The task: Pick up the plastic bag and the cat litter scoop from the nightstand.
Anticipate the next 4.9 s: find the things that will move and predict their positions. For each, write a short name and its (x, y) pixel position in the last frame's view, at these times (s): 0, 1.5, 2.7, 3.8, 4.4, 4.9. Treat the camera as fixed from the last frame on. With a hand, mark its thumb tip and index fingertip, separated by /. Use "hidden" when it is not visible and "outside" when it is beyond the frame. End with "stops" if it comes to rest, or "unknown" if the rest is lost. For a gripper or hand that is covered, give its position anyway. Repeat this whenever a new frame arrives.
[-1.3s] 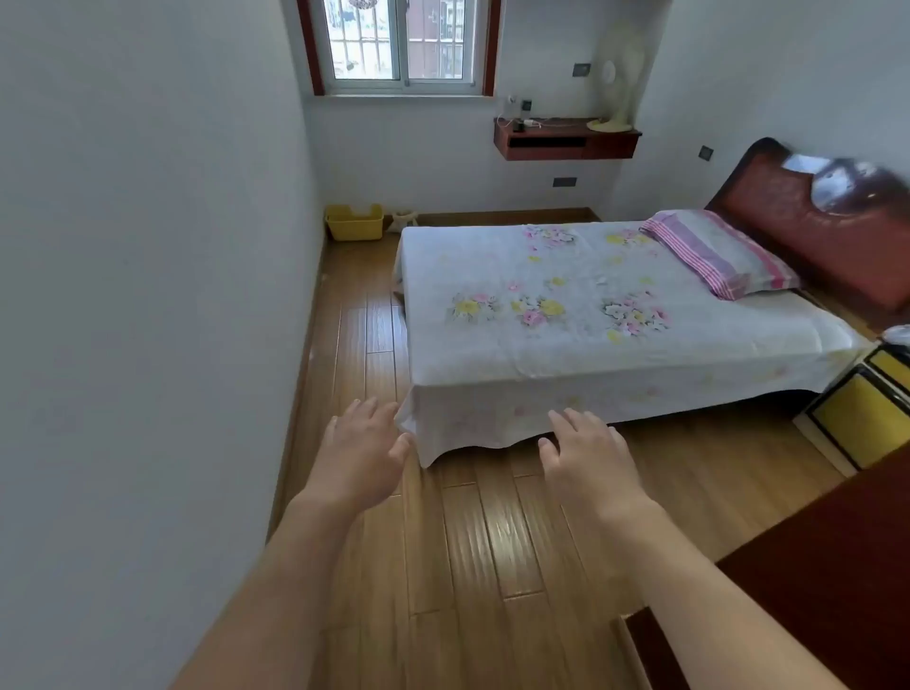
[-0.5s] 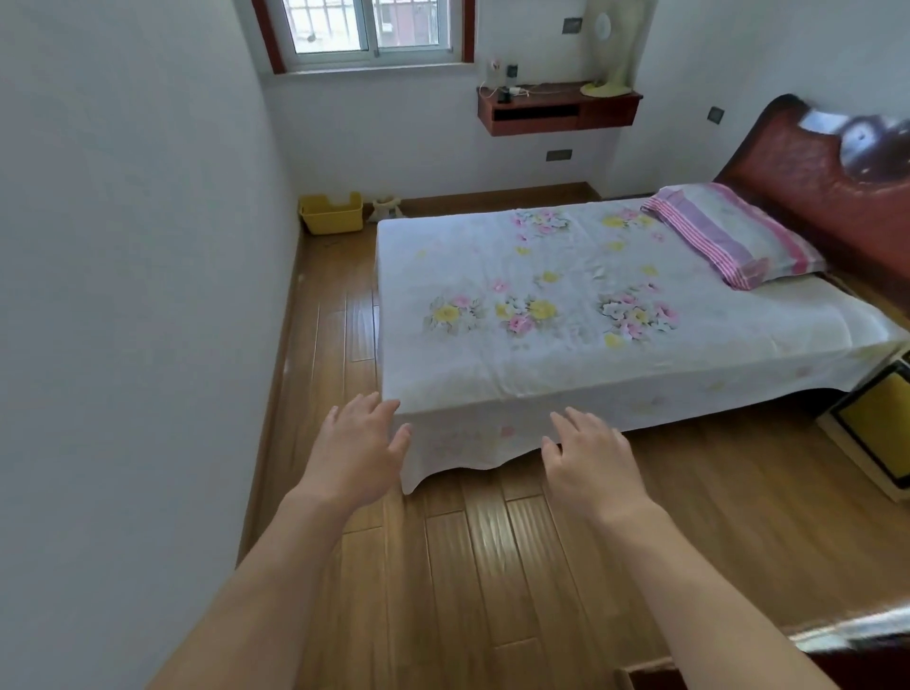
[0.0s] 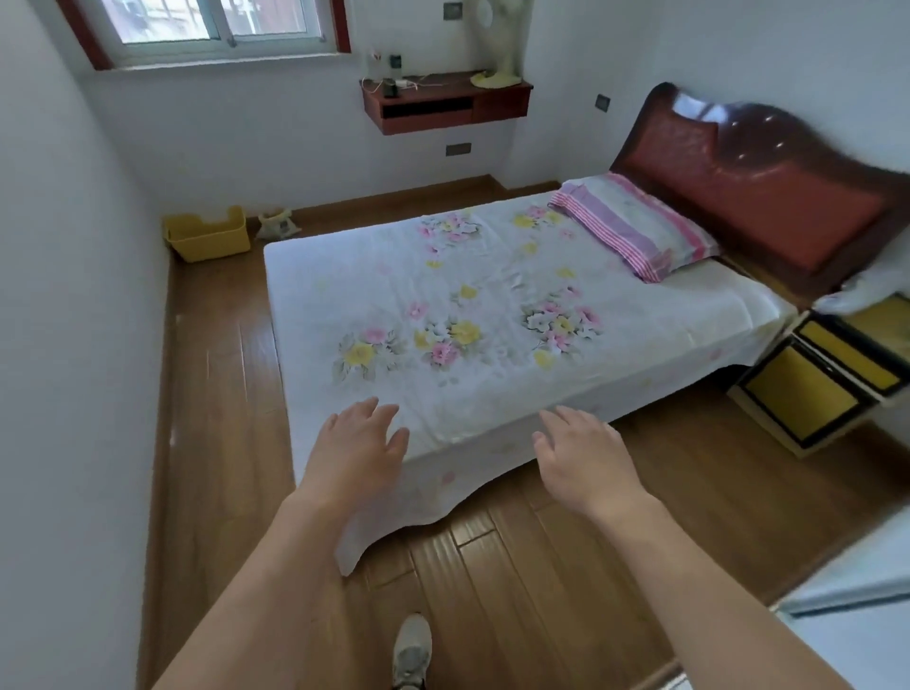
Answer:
translucent white plastic bag: (862, 289) (862, 289) (862, 289) (870, 290) (866, 292) (898, 264)
left hand: (404, 422)/(397, 397) (748, 218)/(748, 217) outside (877, 298)/(865, 289) (864, 296)/(865, 291) (891, 266)/(895, 261)
right hand: (540, 430)/(543, 421) (809, 248)/(822, 251) outside outside outside outside

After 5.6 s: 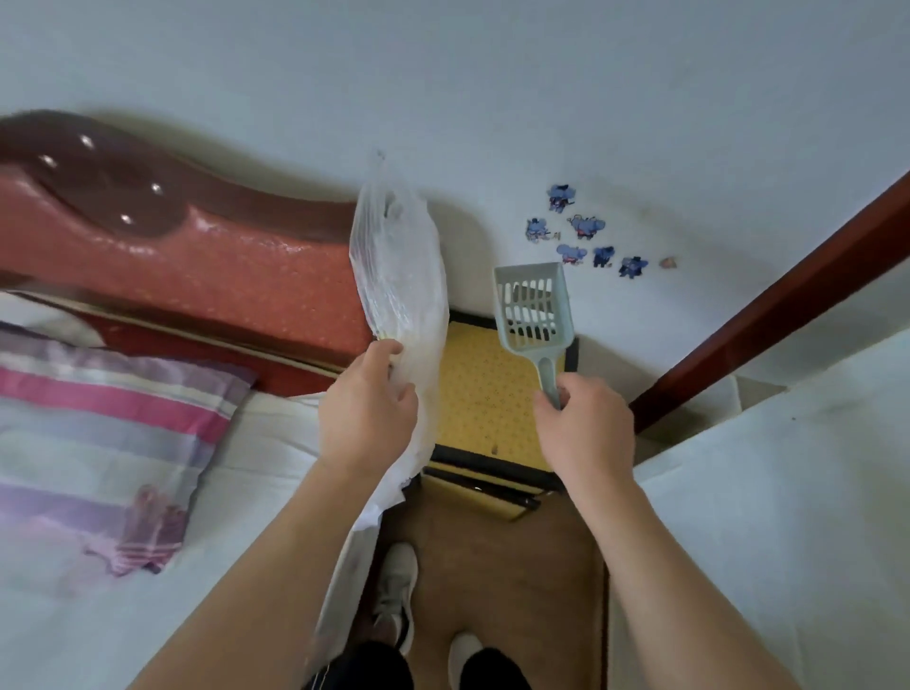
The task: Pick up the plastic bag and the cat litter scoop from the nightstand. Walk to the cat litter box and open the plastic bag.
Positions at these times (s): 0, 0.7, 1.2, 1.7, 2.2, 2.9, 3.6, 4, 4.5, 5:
translucent white plastic bag: (407, 327) outside hidden hidden hidden hidden hidden hidden hidden hidden
pale blue slotted litter scoop: (536, 322) outside hidden hidden hidden hidden hidden hidden hidden hidden
left hand: (406, 382)/(396, 343) outside unknown
right hand: (535, 388)/(546, 412) outside unknown

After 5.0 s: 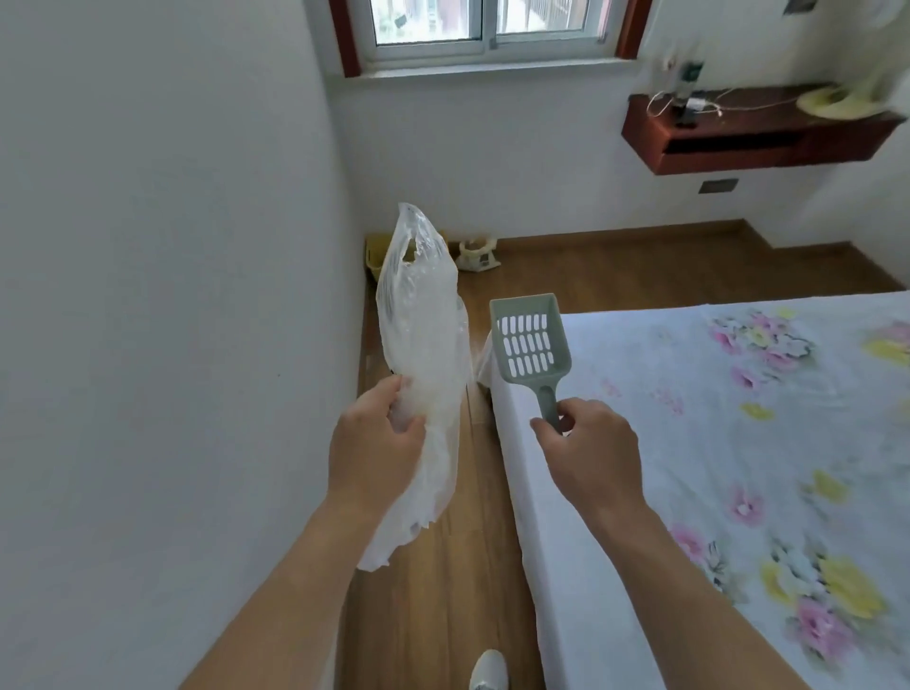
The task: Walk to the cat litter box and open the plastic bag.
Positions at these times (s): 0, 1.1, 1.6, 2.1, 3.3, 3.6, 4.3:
translucent white plastic bag: (427, 373) (410, 127) (386, 97) (379, 99) (398, 231) (402, 244) (404, 247)
pale blue slotted litter scoop: (532, 351) (467, 125) (428, 89) (410, 94) (417, 232) (420, 250) (428, 261)
left hand: (419, 415)/(412, 379) (407, 141)/(407, 131) (388, 107)/(383, 100) (382, 107)/(376, 101) (407, 240)/(401, 235) (407, 252)/(404, 246) (410, 255)/(407, 249)
right hand: (535, 414)/(547, 428) (465, 152)/(469, 159) (432, 106)/(439, 109) (416, 106)/(422, 110) (420, 241)/(425, 242) (423, 259)/(427, 260) (428, 268)/(433, 266)

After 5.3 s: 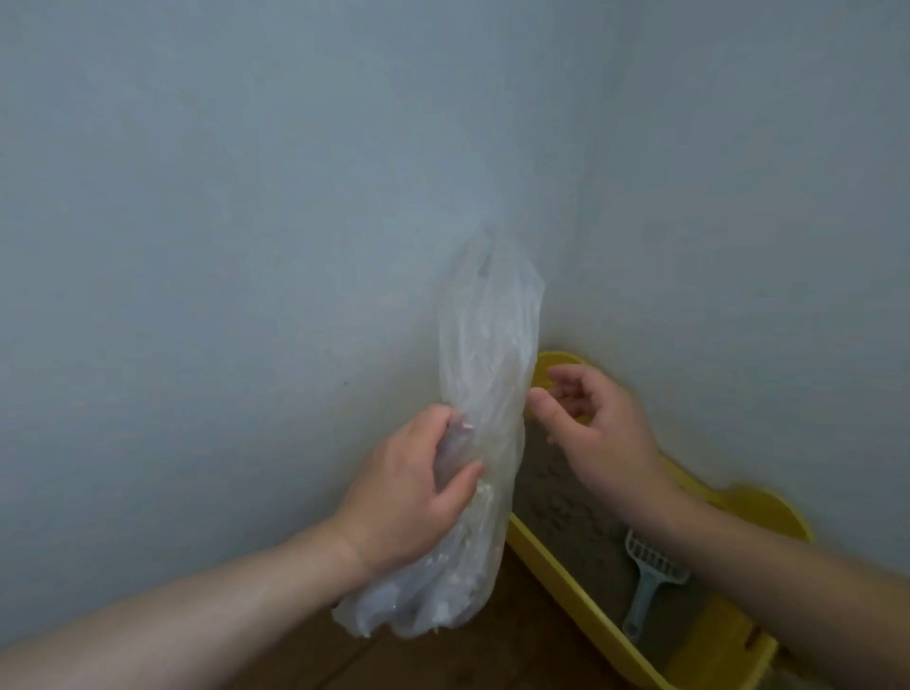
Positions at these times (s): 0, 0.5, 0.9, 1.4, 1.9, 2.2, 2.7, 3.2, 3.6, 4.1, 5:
translucent white plastic bag: (481, 427) (439, 519) (403, 553) (388, 525) (379, 554) (355, 577) (377, 602) (365, 552) (367, 564) (347, 579) (372, 566)
left hand: (483, 464)/(468, 440) (427, 524)/(406, 472) (388, 435)/(375, 444) (358, 458)/(349, 453) (337, 459)/(308, 383) (383, 465)/(392, 446) (404, 529)/(411, 440) (403, 460)/(427, 418) (414, 481)/(436, 452) (381, 485)/(405, 466) (381, 607)/(370, 514)
right hand: (522, 390)/(537, 374) (426, 477)/(446, 491) (376, 519)/(384, 514) (399, 457)/(402, 429) (424, 466)/(426, 474) (433, 483)/(440, 495) (466, 526)/(454, 509) (436, 533)/(456, 474) (436, 502)/(427, 494) (422, 584)/(383, 478) (393, 603)/(382, 542)

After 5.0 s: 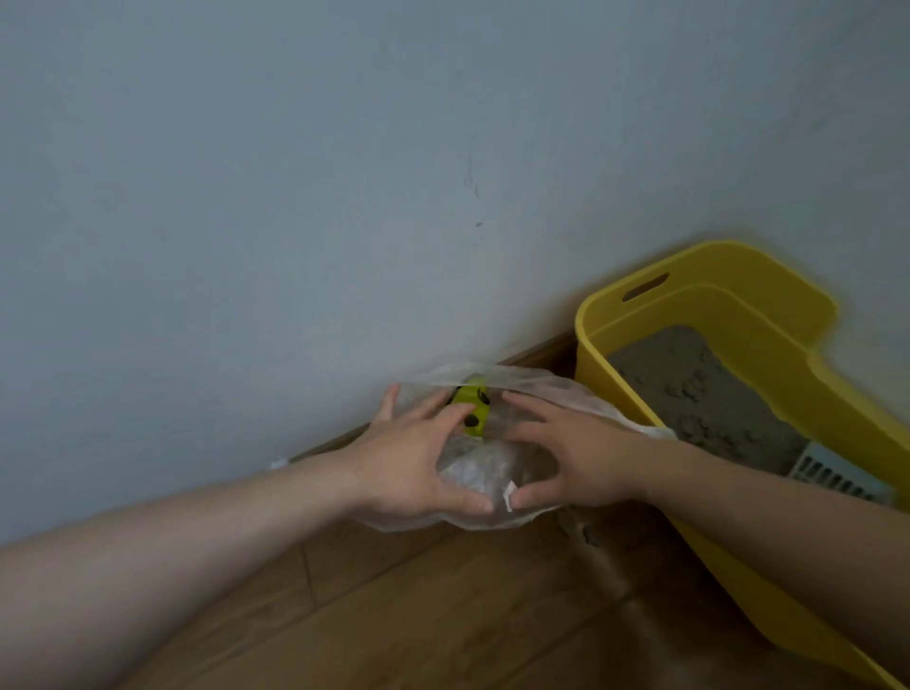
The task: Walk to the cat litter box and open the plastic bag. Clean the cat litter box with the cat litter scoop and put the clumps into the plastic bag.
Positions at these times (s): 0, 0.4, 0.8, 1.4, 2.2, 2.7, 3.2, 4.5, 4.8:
translucent white plastic bag: (481, 455) (476, 491) (482, 482) (500, 508) (496, 485) (500, 495) (512, 509) (561, 528) (568, 528)
left hand: (493, 501)/(479, 399) (468, 473)/(481, 441) (474, 435)/(460, 398) (443, 446)/(441, 469) (464, 486)/(424, 478) (420, 540)/(441, 395) (452, 469)/(477, 433) (550, 450)/(584, 386) (579, 452)/(614, 387)
right hand: (505, 499)/(488, 433) (504, 459)/(521, 470) (528, 497)/(544, 504) (546, 495)/(550, 504) (544, 545)/(535, 402) (570, 568)/(555, 415) (575, 577)/(559, 417) (683, 480)/(723, 361) (738, 470)/(777, 429)

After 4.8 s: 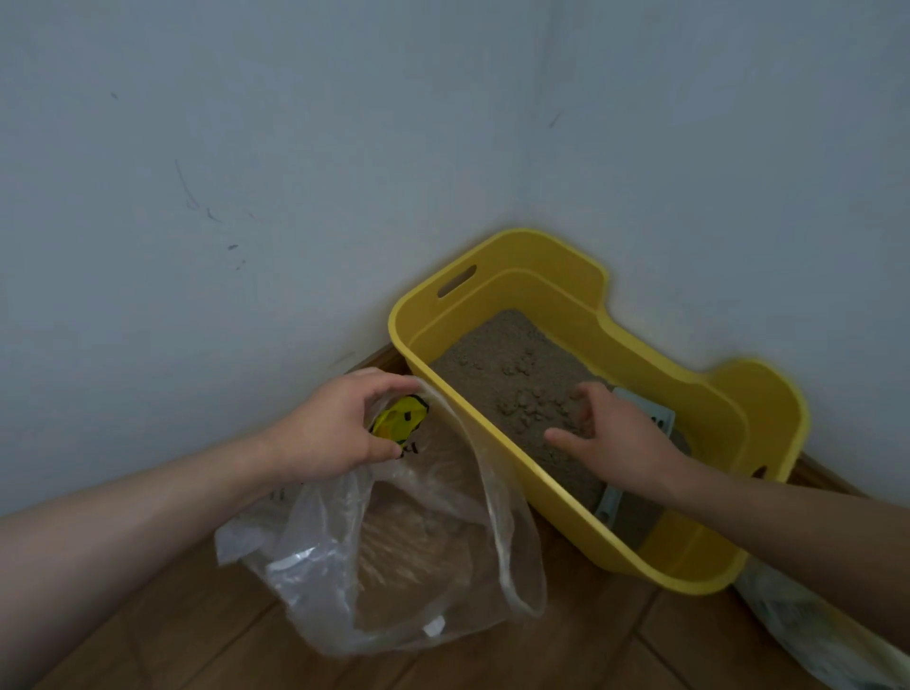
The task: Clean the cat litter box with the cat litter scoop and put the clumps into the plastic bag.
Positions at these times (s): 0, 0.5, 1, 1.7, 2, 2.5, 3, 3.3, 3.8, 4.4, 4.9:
translucent white plastic bag: (398, 529) (416, 522) (426, 520) stops
pale blue slotted litter scoop: (647, 420) (647, 420) (630, 434) (605, 406) (538, 410) (538, 420) (532, 420) (571, 430) (616, 480) (607, 485) (566, 456)
left hand: (401, 452)/(423, 381) (437, 439)/(458, 377) (449, 428)/(468, 369) (449, 427)/(463, 367) (446, 425)/(458, 365) (440, 431)/(452, 369) (446, 438)/(454, 373) (453, 431)/(467, 370) stops
right hand: (544, 430)/(574, 385) (578, 450)/(620, 445) (574, 467)/(594, 453) (574, 461)/(590, 427) (569, 467)/(574, 421) (570, 462)/(572, 455) (572, 465)/(582, 465) (624, 461)/(638, 468) (677, 483)/(691, 491) (656, 490)/(670, 504) (603, 474)/(607, 476)

